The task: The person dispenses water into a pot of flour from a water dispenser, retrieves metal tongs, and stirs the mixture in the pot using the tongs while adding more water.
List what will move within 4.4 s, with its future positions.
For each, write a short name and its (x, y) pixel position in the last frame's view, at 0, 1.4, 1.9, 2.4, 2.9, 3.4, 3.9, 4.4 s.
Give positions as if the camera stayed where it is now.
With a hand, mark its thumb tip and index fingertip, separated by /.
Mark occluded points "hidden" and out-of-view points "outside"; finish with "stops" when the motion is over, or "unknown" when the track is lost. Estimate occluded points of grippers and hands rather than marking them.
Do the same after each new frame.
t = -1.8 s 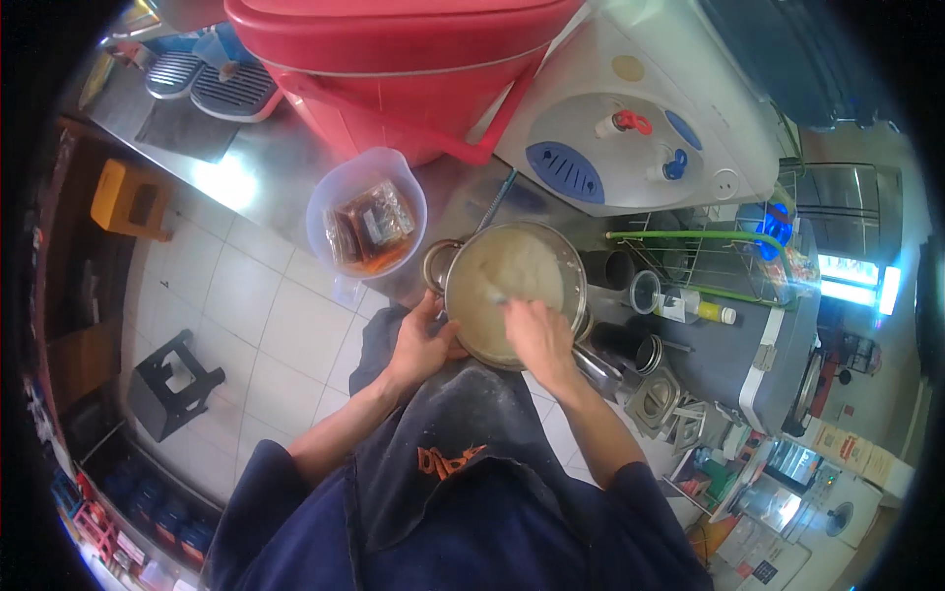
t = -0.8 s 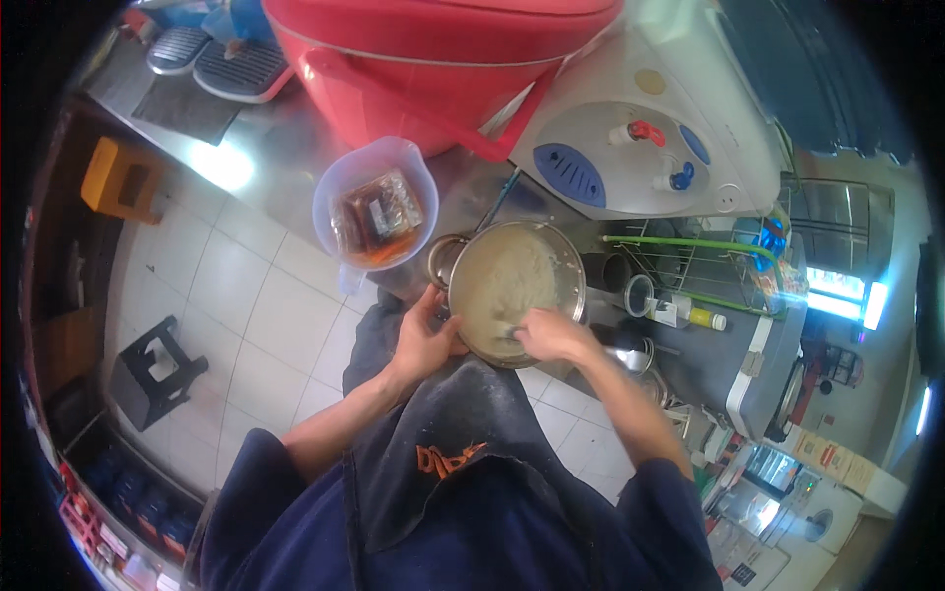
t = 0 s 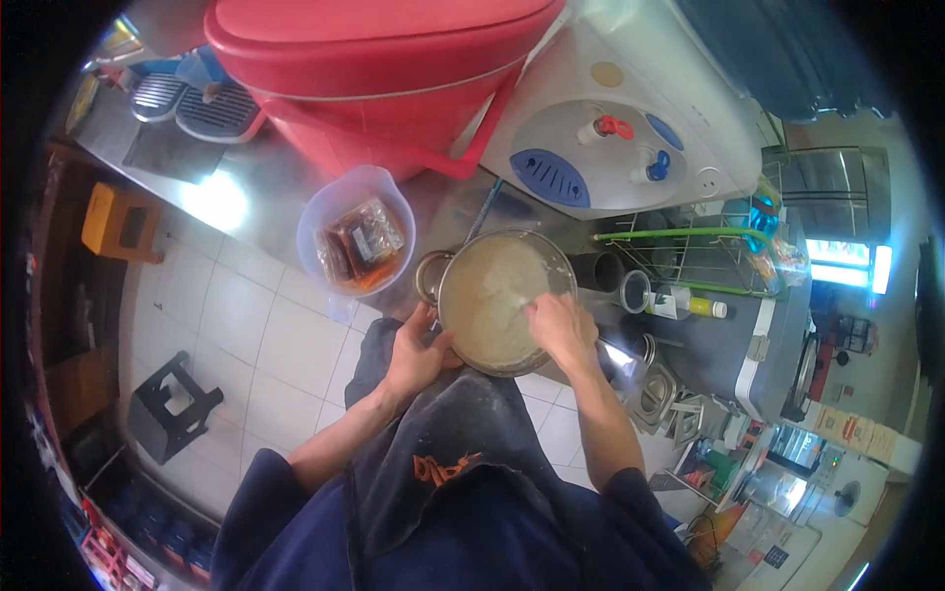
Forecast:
metal tongs: (527, 306) (542, 337) (551, 338) (577, 311) (573, 290) (549, 290) (587, 295) (562, 294)
left hand: (450, 329)/(429, 298) (611, 385)/(591, 368) (520, 410)/(532, 365) (330, 426)/(338, 434) (335, 416)/(345, 424) (336, 415)/(346, 423) stops
right hand: (522, 310)/(531, 316) (487, 367)/(489, 357) (542, 315)/(534, 308) (583, 288)/(575, 305) (576, 269)/(563, 294) (570, 264)/(555, 289) (601, 268)/(584, 295) (565, 264)/(555, 298)

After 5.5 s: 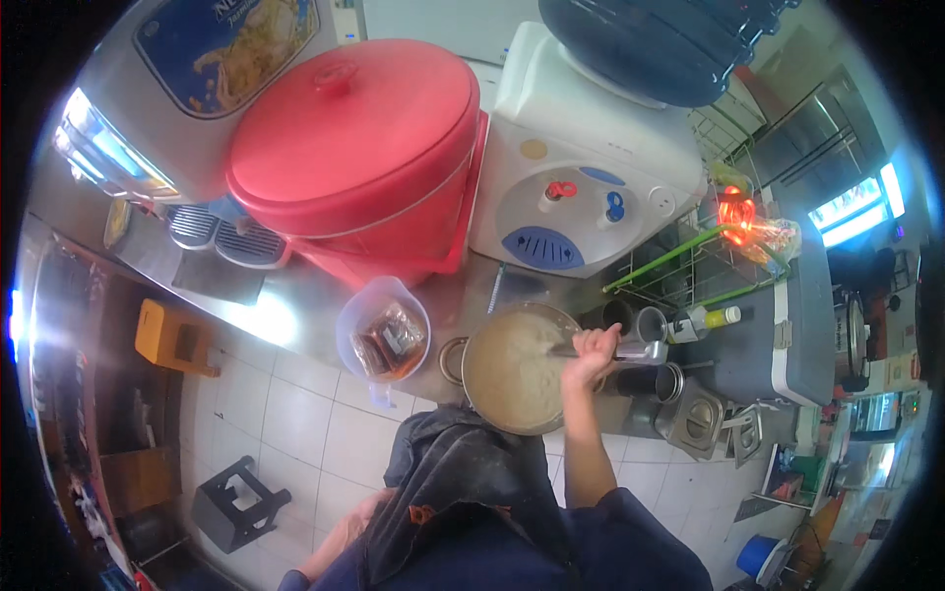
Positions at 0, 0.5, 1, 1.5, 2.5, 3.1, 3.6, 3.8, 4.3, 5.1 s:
metal tongs: (595, 350) (563, 361) (591, 350) (565, 357) (573, 352) (563, 357) (582, 354) (586, 350) (574, 343) (566, 353)
right hand: (618, 324)/(601, 349) (566, 334)/(561, 363) (599, 322)/(583, 347) (568, 330)/(565, 362) (574, 323)/(572, 355) (558, 334)/(561, 362) (594, 328)/(583, 353) (582, 325)/(583, 351) (586, 321)/(573, 344) (557, 332)/(560, 360)

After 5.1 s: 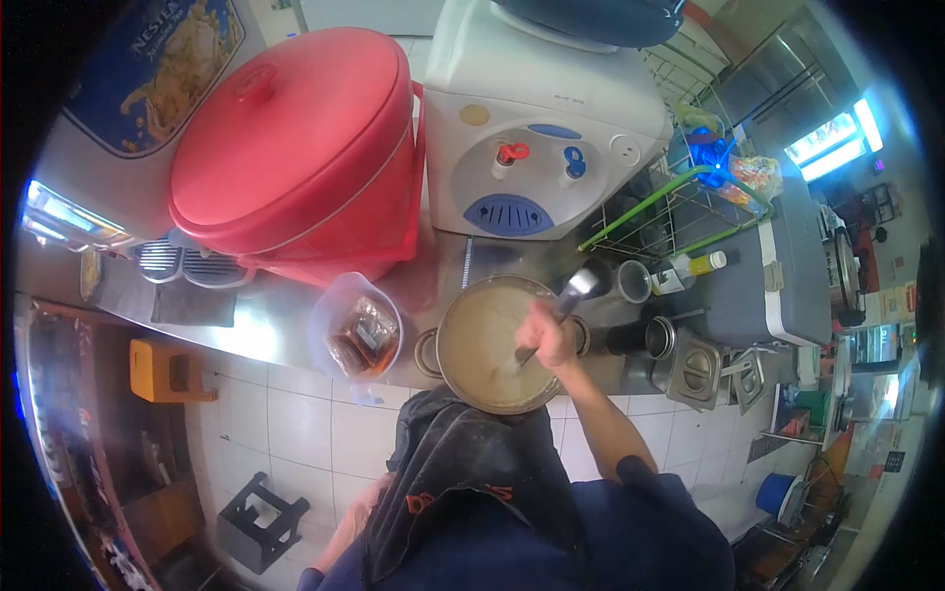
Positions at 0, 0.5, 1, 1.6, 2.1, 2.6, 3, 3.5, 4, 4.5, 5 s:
metal tongs: (549, 321) (594, 337) (582, 358) (572, 368) (556, 335) (557, 317) (537, 325) (561, 314) (545, 319) (563, 318) (560, 312)
left hand: (405, 479)/(419, 481) (408, 481)/(423, 483) (405, 484)/(421, 485) (409, 472)/(424, 472) (397, 477)/(421, 476) (410, 473)/(423, 473) (405, 472)/(422, 474) (410, 472)/(430, 473) (393, 472)/(419, 472) (402, 466)/(427, 466) (426, 453)/(448, 461)
right hand: (536, 300)/(544, 328) (586, 308)/(585, 335) (572, 332)/(577, 361) (571, 336)/(570, 366) (549, 308)/(552, 332) (573, 288)/(562, 315) (529, 298)/(537, 330) (571, 286)/(563, 316) (538, 288)/(545, 320) (590, 286)/(571, 314) (560, 279)/(567, 306)

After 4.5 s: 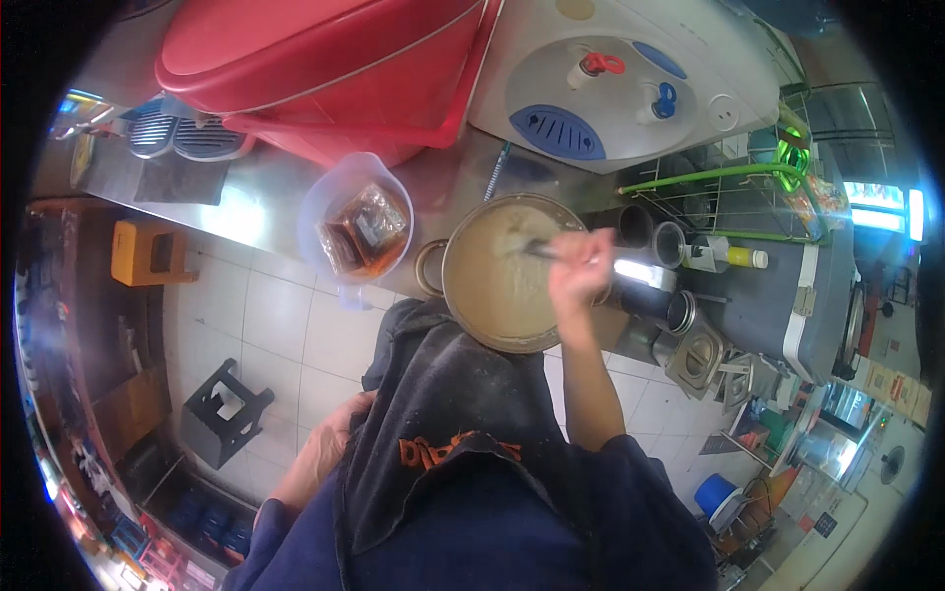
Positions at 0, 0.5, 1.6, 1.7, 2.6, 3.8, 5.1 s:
metal tongs: (588, 260) (584, 252) (616, 252) (570, 266) hidden (587, 256) (571, 272)
left hand: (378, 389)/(405, 392) (407, 379)/(429, 391) (402, 394)/(423, 400) (397, 391)/(417, 397) (415, 360)/(429, 368) (379, 385)/(405, 391) (439, 279)/(432, 243)
right hand: (625, 235)/(598, 258) (592, 217)/(594, 248) (630, 224)/(622, 251) (584, 236)/(585, 265) (566, 222)/(574, 248) (587, 223)/(591, 255) (545, 249)/(549, 271)

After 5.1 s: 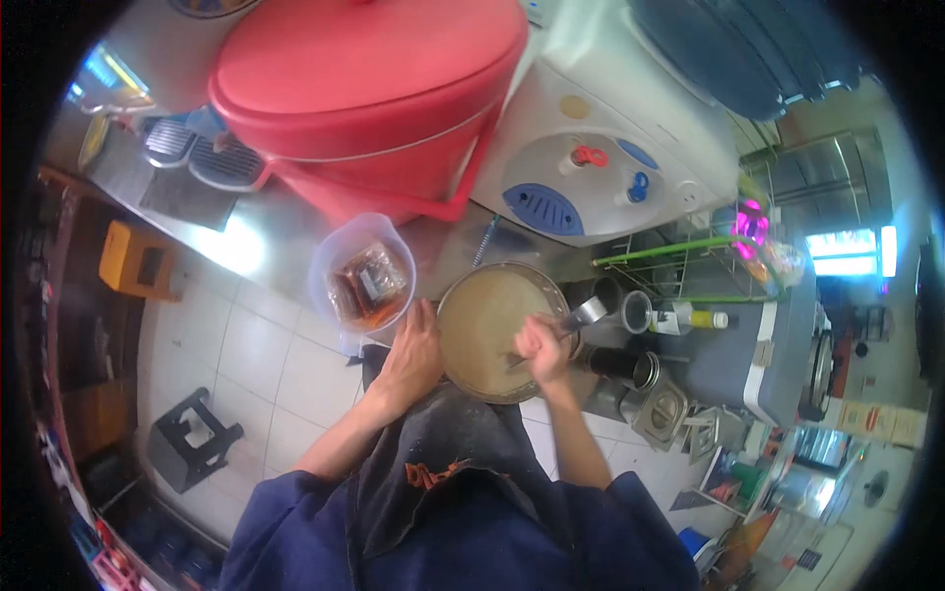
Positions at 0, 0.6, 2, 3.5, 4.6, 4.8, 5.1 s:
steel pot of batter: (503, 332) (506, 334) (514, 332) (513, 325) (563, 257) (560, 250) (566, 239)
metal tongs: (552, 335) (518, 324) (541, 332) (559, 363) (638, 275) (632, 265) (624, 281)
left hand: (434, 334)/(431, 301) (441, 339)/(425, 297) (453, 336)/(435, 297) (456, 289)/(444, 287) (494, 202)/(473, 199) (504, 194)/(484, 189) (501, 185)/(486, 185)
right hand: (530, 315)/(533, 334) (509, 306)/(514, 325) (535, 306)/(535, 325) (548, 352)/(573, 323) (614, 270)/(630, 260) (609, 255)/(631, 246) (641, 281)/(668, 296)

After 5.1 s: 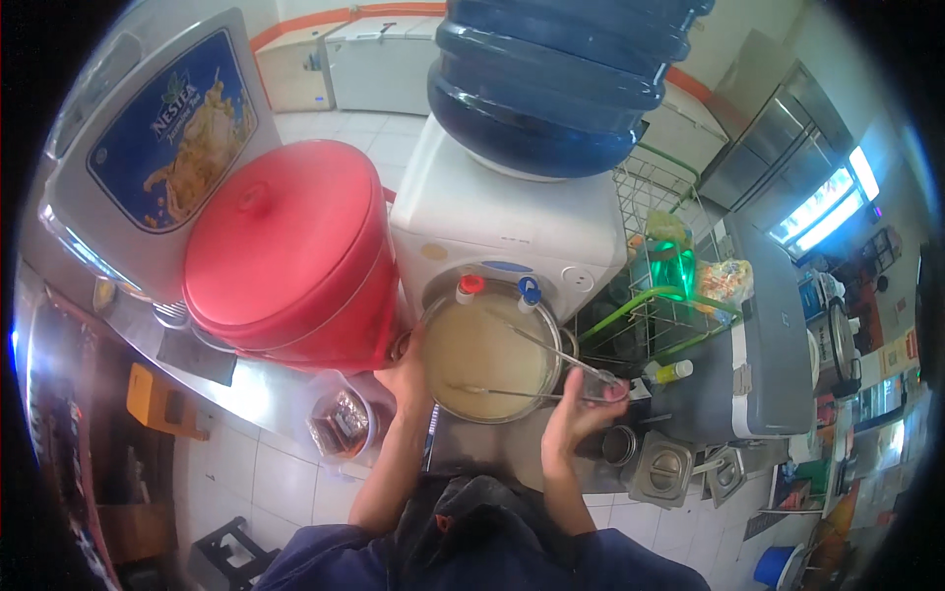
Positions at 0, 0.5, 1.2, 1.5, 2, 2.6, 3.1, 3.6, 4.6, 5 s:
steel pot of batter: (489, 356) (491, 356) (484, 354) (485, 353) (485, 353) (486, 355) (486, 354) (489, 354) (479, 434) (475, 451)
left hand: (421, 326)/(411, 328) (418, 330)/(408, 331) (423, 326)/(407, 329) (424, 329)/(407, 329) (422, 327)/(408, 327) (423, 329)/(407, 329) (423, 329)/(408, 329) (423, 333)/(406, 330) (410, 416)/(393, 417) (413, 429)/(397, 430)
right hand: (571, 370)/(610, 371) (511, 297)/(526, 290) (550, 290)/(547, 296) (552, 291)/(549, 296) (550, 292)/(548, 299) (550, 291)/(547, 301) (550, 291)/(547, 301) (541, 360)/(551, 374) (560, 437)/(558, 421) (594, 512)/(591, 507)

